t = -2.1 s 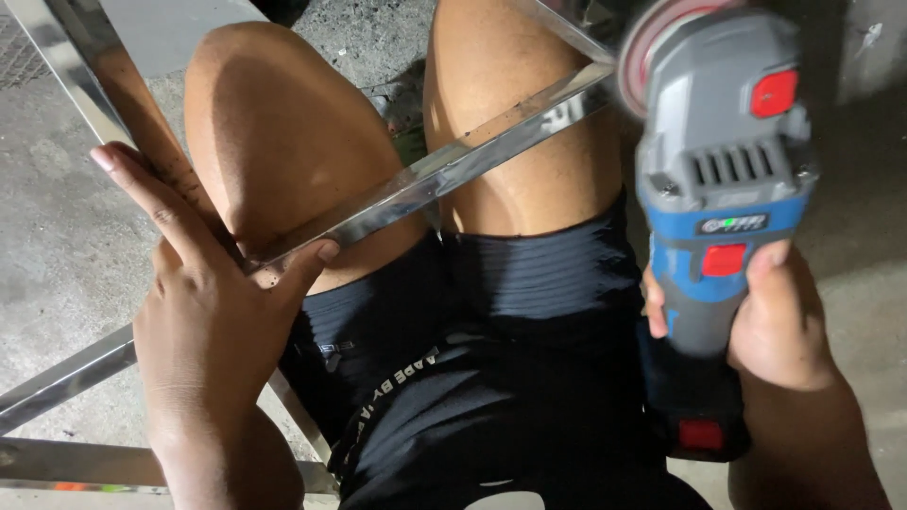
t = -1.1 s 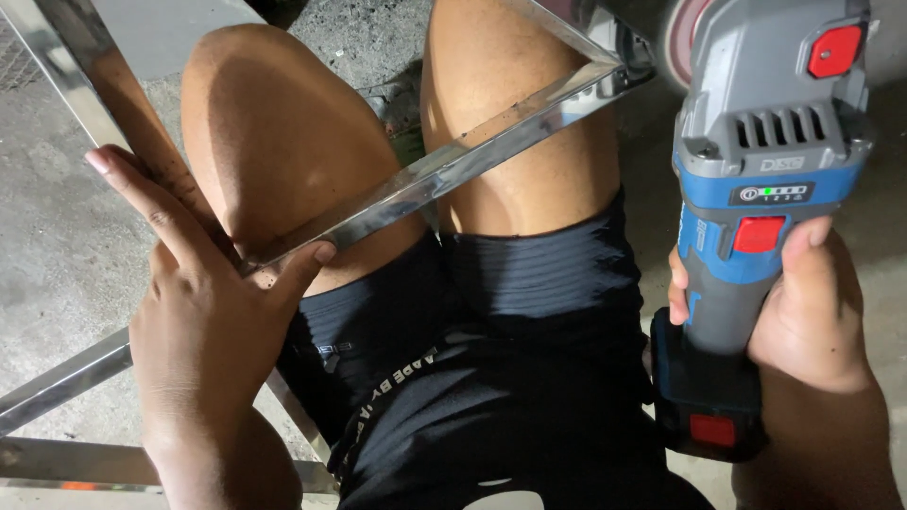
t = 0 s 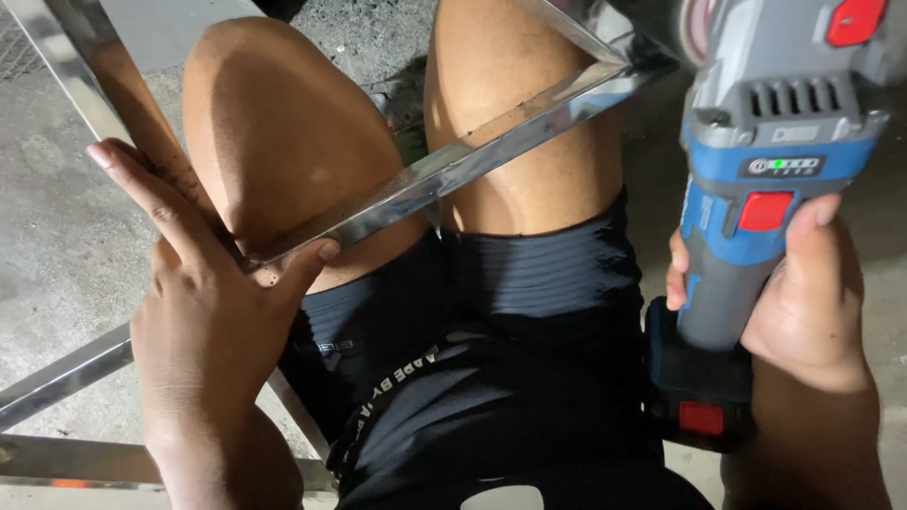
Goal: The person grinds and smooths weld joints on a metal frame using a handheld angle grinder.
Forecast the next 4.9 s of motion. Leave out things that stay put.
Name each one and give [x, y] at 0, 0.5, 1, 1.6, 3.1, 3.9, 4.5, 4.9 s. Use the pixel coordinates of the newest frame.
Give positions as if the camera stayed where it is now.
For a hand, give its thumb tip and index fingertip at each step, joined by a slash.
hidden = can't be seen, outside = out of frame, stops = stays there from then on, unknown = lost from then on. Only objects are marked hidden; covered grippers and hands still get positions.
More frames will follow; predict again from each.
blue and grey cordless angle grinder: [765, 181] [762, 196] [758, 194] [806, 190] [766, 191] [740, 187] [861, 248] [842, 265]
left hand: [336, 237]/[107, 173] [337, 239]/[109, 173] [337, 237]/[112, 174] [335, 238]/[113, 173] [338, 236]/[120, 175] [337, 236]/[122, 175] [318, 236]/[103, 182] [326, 239]/[120, 171]
right hand: [823, 198]/[716, 160] [817, 219]/[716, 178] [806, 215]/[714, 172] [876, 214]/[770, 158] [817, 207]/[712, 177] [797, 199]/[690, 177] outside/[881, 166] outside/[853, 157]

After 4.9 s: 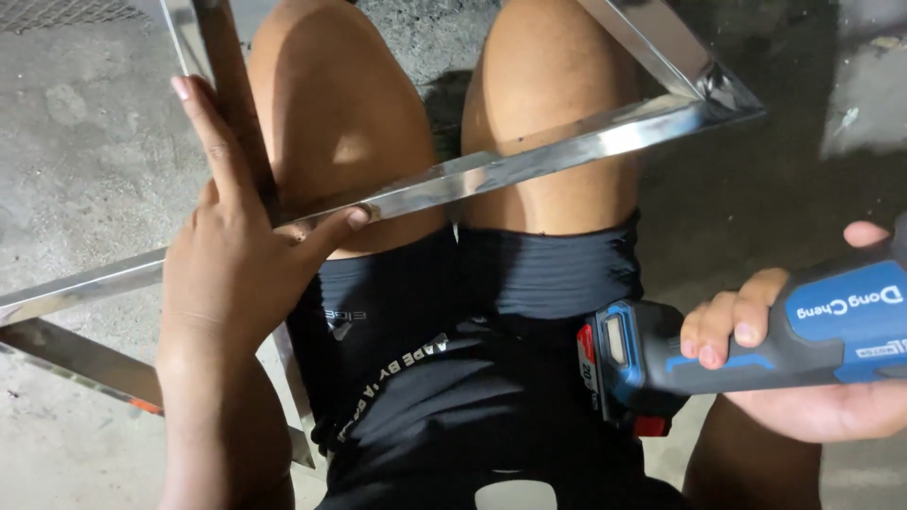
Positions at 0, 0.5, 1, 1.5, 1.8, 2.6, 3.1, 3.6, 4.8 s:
blue and grey cordless angle grinder: [836, 323] [822, 308] [821, 292] [815, 308] [810, 292] [799, 213] [793, 210] [805, 219] [666, 230]
welded stainless steel tube frame: [393, 200] [379, 212] [382, 222] [384, 249] [380, 250] [395, 243] [389, 238] [355, 208] [371, 220]
left hand: [359, 210]/[180, 95] [287, 230]/[275, 156] [247, 195]/[249, 216] [257, 196]/[255, 215] [307, 210]/[220, 147] [263, 292]/[261, 176] [260, 269]/[258, 173] [234, 280]/[198, 178] [246, 253]/[194, 156]
right hand: [905, 363]/[861, 233] [906, 352]/[838, 223] [898, 332]/[840, 205] [889, 357]/[844, 216] [881, 321]/[829, 191] outside/[784, 133] outside/[766, 135] outside/[781, 139] [726, 275]/[636, 243]

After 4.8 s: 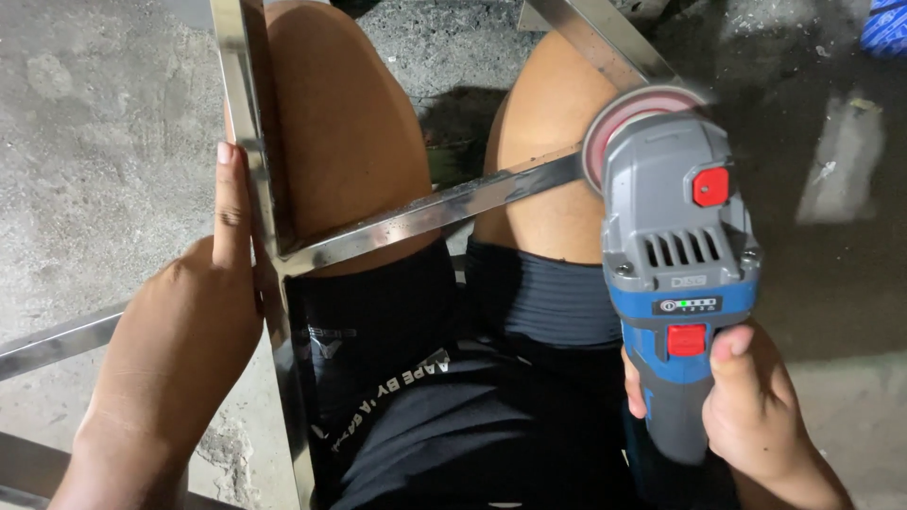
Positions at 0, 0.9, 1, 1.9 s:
blue and grey cordless angle grinder: [677, 276] [656, 264] [646, 267] [669, 260]
left hand: [250, 253]/[210, 151] [256, 255]/[229, 157] [264, 260]/[232, 161] [287, 272]/[234, 156]
right hand: [736, 328]/[645, 284] [714, 311]/[627, 299] [705, 312]/[622, 296] [722, 307]/[633, 288]

